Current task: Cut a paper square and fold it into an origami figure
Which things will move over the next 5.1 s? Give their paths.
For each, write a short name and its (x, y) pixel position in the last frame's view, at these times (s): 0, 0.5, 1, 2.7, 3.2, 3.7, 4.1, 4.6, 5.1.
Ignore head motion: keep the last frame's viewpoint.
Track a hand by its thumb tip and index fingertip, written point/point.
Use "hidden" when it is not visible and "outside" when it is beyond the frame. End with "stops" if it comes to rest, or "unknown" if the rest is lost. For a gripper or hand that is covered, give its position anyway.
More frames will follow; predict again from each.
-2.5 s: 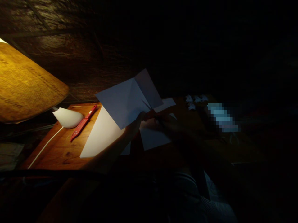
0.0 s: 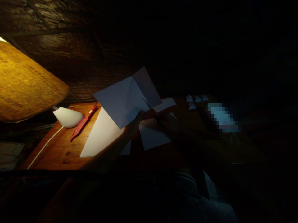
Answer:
white paper sheet with diagonal crease: hidden (126, 99) hidden (125, 98) (125, 99) (125, 98) (129, 100) (134, 102) (137, 103)

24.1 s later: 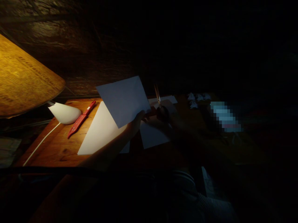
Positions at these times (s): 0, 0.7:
scissors with dark handles: (160, 104) (174, 102)
left hand: (145, 110)/(149, 115) (136, 109)/(133, 111)
right hand: (160, 107)/(160, 117) (183, 107)/(171, 117)

